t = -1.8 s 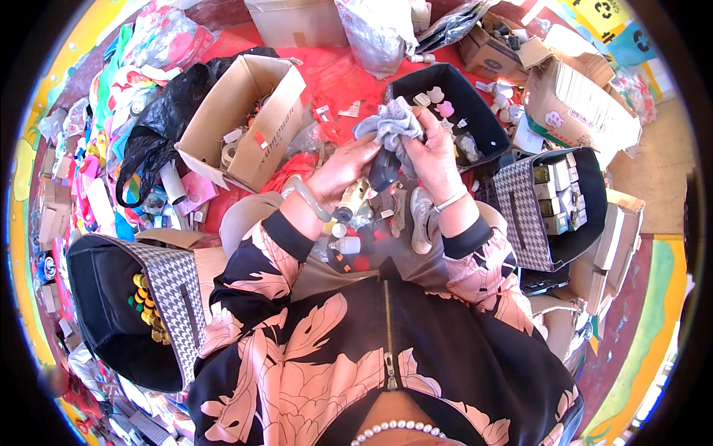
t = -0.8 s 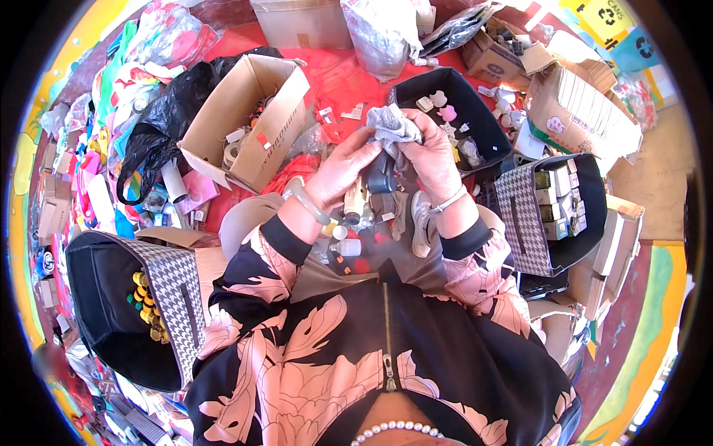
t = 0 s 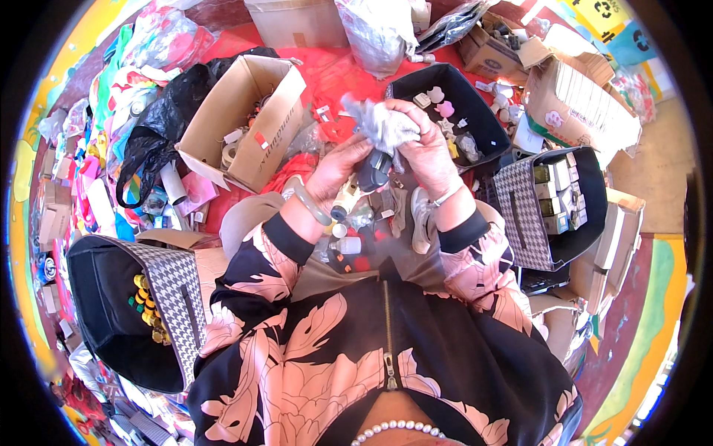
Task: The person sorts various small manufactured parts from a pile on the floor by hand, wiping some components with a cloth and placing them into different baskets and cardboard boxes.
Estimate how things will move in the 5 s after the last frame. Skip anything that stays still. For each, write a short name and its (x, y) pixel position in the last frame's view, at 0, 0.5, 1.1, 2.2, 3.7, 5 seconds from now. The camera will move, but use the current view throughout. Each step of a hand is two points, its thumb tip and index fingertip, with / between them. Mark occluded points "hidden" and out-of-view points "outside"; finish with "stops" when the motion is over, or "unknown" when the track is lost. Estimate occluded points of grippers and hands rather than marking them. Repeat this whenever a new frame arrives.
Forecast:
grey cloth: (384, 123) (417, 109) (414, 118) (387, 135) (423, 124) (382, 145)
dark blue torch lighter: (374, 168) (384, 157) (384, 161) (375, 128) (358, 118) (357, 127)
beige torch lighter: (346, 198) (349, 201) (345, 206) (358, 188) (350, 167) (342, 170)
left hand: (369, 136)/(387, 140) (372, 138)/(389, 132) (370, 141)/(390, 137) (370, 133)/(378, 117) (354, 120)/(358, 108) (343, 107)/(358, 103)
right hand: (398, 134)/(392, 107) (437, 108)/(426, 96) (424, 124)/(402, 104) (395, 153)/(388, 123) (425, 117)/(423, 103) (385, 160)/(375, 132)

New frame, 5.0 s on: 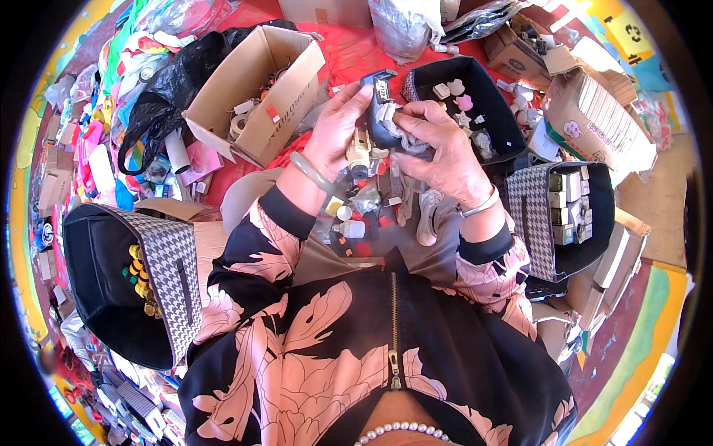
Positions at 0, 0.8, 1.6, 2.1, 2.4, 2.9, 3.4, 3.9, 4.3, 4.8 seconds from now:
grey cloth: (405, 132) (443, 122) (388, 91) (458, 129) (458, 116) (397, 140) (386, 105) (444, 148) (409, 103) (401, 112)
dark blue torch lighter: (380, 109) (376, 90) (381, 103) (384, 110) (397, 122) (369, 107) (372, 108) (408, 125) (397, 129) (391, 136)
beige torch lighter: (359, 153) (359, 148) (381, 168) (361, 145) (366, 154) (351, 146) (353, 132) (355, 173) (373, 170) (370, 170)
left hand: (367, 87)/(383, 85) (351, 76)/(362, 68) (373, 92)/(381, 84) (370, 82)/(378, 79) (375, 80)/(402, 82) (345, 71)/(370, 69) (352, 77)/(376, 85) (395, 105)/(412, 132) (391, 103)/(408, 123) (385, 103)/(404, 123)
right hand: (407, 148)/(399, 118) (466, 100)/(452, 88) (405, 119)/(401, 88) (491, 100)/(484, 84) (470, 106)/(475, 85) (417, 151)/(398, 142) (392, 136)/(392, 96) (442, 107)/(438, 96) (411, 118)/(412, 102) (418, 128)/(410, 118)

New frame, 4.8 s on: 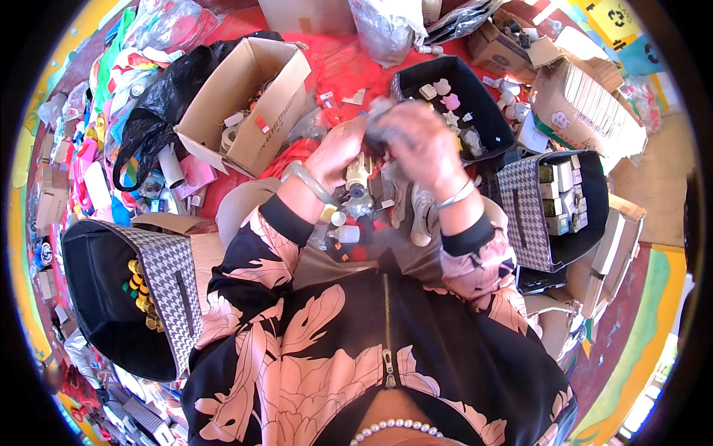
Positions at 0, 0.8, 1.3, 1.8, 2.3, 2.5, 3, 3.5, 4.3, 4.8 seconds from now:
grey cloth: (382, 115) (398, 100) (415, 136) (404, 98) (402, 111) (403, 113) (419, 111) (431, 136) (382, 159) (393, 161)
dark blue torch lighter: (374, 139) (375, 118) (382, 113) (383, 112) (383, 119) (382, 124) (387, 122) (393, 129) (374, 99) (362, 90)
beige torch lighter: (356, 174) (344, 172) (349, 176) (347, 177) (348, 181) (349, 182) (348, 179) (345, 193) (353, 188) (347, 180)
left hand: (366, 107)/(386, 125) (362, 99)/(387, 123) (368, 102)/(385, 138) (364, 101)/(386, 130) (371, 109)/(386, 130) (375, 114)/(386, 136) (373, 108)/(388, 132) (371, 128)/(395, 132) (359, 112)/(378, 94) (354, 112)/(367, 84)
right hand: (400, 129)/(391, 119) (409, 116)/(408, 92) (426, 119)/(416, 106) (412, 116)/(405, 95) (407, 122)/(400, 102) (409, 123)/(405, 110) (428, 103)/(422, 85) (445, 109)/(445, 94) (387, 161)/(381, 149) (390, 146)/(389, 128)

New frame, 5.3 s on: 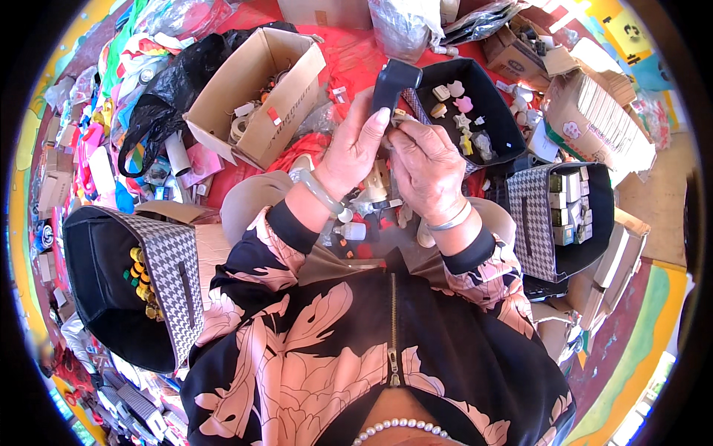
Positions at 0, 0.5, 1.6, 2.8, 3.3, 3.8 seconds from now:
grey cloth: (409, 168) (405, 172) (398, 144) (427, 151) (445, 134) (419, 134)
dark blue torch lighter: (392, 91) (411, 111) (371, 77) (379, 166) (351, 141) (369, 162)
beige torch lighter: (373, 186) (369, 189) (370, 166) (406, 114) (388, 94) (393, 126)
left hand: (384, 111)/(392, 92) (395, 132)/(397, 99) (358, 85)/(380, 91) (387, 107)/(398, 106) (357, 92)/(381, 102) (371, 108)/(403, 130)
right hand: (402, 152)/(395, 132) (404, 140)/(408, 130) (401, 115)/(403, 109) (436, 110)/(428, 101) (490, 97)/(467, 86) (417, 121)/(419, 109)

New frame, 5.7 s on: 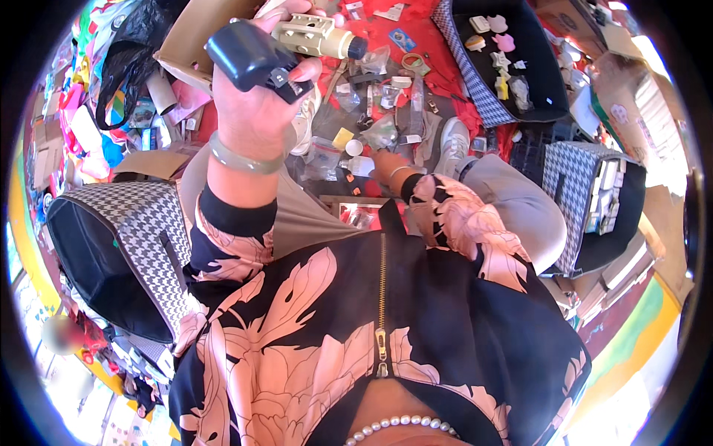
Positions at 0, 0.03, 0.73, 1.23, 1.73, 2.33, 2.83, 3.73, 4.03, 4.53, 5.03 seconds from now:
grey cloth: hidden hidden (408, 133) (525, 74) (549, 93) (548, 44) (418, 116) (423, 106) (413, 101) (415, 112) (416, 110)
dark blue torch lighter: (254, 58) (252, 57) (249, 62) (293, 59) (330, 48) (263, 63) (209, 78) (231, 87) (244, 83) (262, 79) (283, 55)
beige torch lighter: (315, 37) (313, 36) (309, 38) (343, 42) (361, 46) (304, 45) (253, 52) (284, 61) (294, 58) (305, 57) (317, 52)
small white bottle: (361, 166) (361, 166) (380, 98) (556, 60) (574, 68) hidden hidden hidden hidden hidden hidden
small tape roll: (413, 64) (413, 64) (413, 64) (413, 64) (413, 64) (413, 64) (414, 66) (379, 57) stops
left hand: (256, 23)/(297, 9) (252, 22)/(296, 9) (236, 29)/(268, 12) (296, 13)/(335, 11) (327, 17)/(344, 25) (245, 33)/(281, 23) (198, 53)/(230, 36) (241, 49)/(261, 37) (255, 45)/(274, 35) (263, 42)/(287, 34) (258, 37)/(285, 28)
right hand: (380, 170)/(377, 160) (374, 172)/(372, 161) (390, 109)/(378, 97) (574, 72)/(564, 66) (572, 71)/(572, 86) (567, 26)/(557, 21) (406, 83)/(405, 71) (421, 78)/(435, 71) (415, 76)/(427, 69) (418, 85)/(416, 87) (427, 69)/(421, 63)

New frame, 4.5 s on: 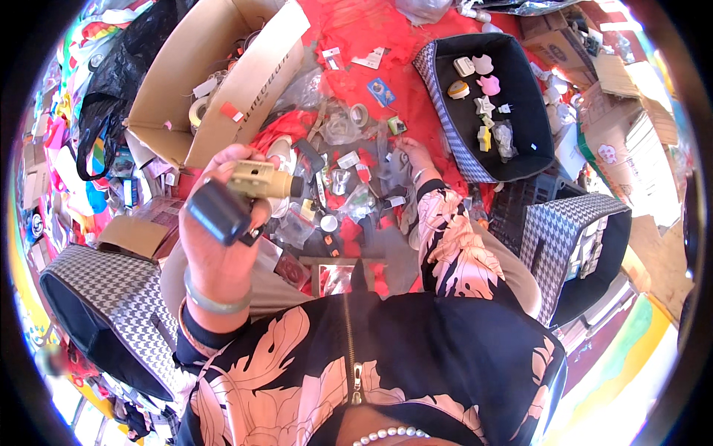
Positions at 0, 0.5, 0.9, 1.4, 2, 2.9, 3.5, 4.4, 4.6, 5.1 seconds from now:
grey cloth: (396, 171) (392, 190) (397, 195) (403, 198) (385, 205) (375, 203) (406, 202) (383, 190) (417, 183) hidden
dark blue torch lighter: (222, 213) (243, 167) (245, 150) (240, 150) (207, 179) (209, 173) (196, 186) (201, 187) (202, 186) (214, 190)
beige torch lighter: (264, 181) (279, 164) (272, 156) (263, 159) (236, 182) (236, 177) (226, 190) (234, 194) (228, 194) hidden
small wire piece with blue tip: (414, 122) (416, 135) (411, 143) (407, 147) hidden hidden hidden hidden hidden hidden
small round jar: (341, 181) (341, 181) (341, 181) (341, 181) (341, 181) (354, 160) (408, 171) hidden hidden hidden
clear plastic bag: (294, 227) (294, 227) (294, 227) (294, 227) (294, 227) (294, 227) (294, 227) (327, 174) (366, 171) (280, 225)
left hand: (217, 165)/(242, 150) (214, 146)/(241, 134) (213, 136)/(233, 118) (205, 135)/(224, 123) (174, 169)/(192, 153) (177, 162)/(188, 146) (163, 174)/(180, 161) (162, 178)/(179, 155) (164, 171)/(177, 143) (175, 173)/(191, 150)
right hand: (399, 142)/(397, 143) (406, 145)/(400, 138) (405, 156)/(400, 152) (404, 164)/(400, 160) (375, 187)/(377, 171) (363, 172)/(365, 166) (408, 175)/(412, 165) (374, 170)/(373, 168) (413, 156)/(410, 149) (335, 256)/(327, 245)

